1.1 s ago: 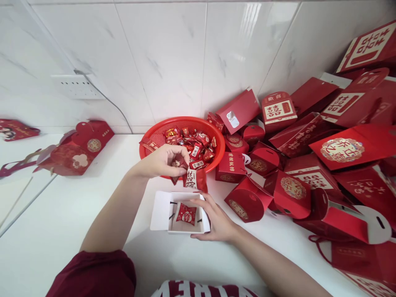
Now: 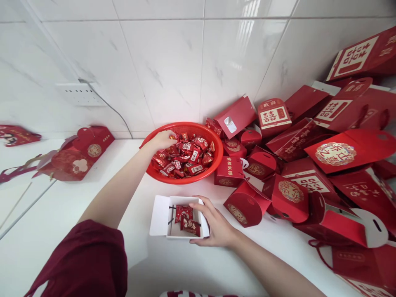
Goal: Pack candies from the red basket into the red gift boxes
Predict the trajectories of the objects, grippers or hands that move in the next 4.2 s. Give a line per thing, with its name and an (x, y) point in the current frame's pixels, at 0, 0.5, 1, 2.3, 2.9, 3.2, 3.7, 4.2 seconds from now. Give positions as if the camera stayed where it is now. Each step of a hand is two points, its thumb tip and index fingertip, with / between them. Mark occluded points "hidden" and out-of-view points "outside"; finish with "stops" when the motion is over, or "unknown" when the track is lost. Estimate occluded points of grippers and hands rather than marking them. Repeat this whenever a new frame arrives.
small red wrapped candy: hidden hidden (177, 148) (185, 216) hidden hidden hidden hidden
left hand: (177, 141)/(178, 138) (173, 156)/(178, 144) (179, 154)/(178, 149) (180, 204)/(196, 202) (174, 210)/(182, 197) (174, 209)/(177, 197) (175, 209)/(179, 195) (177, 218)/(183, 199)
right hand: (193, 245)/(190, 206) (193, 247)/(191, 205) (193, 246)/(190, 205) (192, 245)/(190, 204) (192, 241)/(208, 196) (191, 246)/(217, 195) (195, 247)/(192, 209) (197, 228)/(196, 206)

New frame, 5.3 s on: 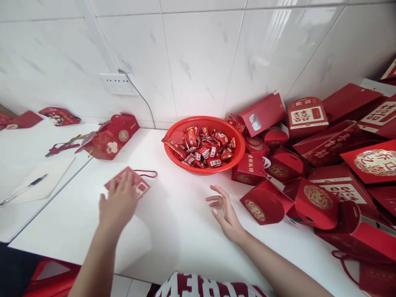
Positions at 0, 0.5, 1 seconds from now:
red gift box with white interior: (127, 185) (85, 169) hidden
left hand: (142, 191)/(141, 173) (97, 156)/(96, 155) unknown

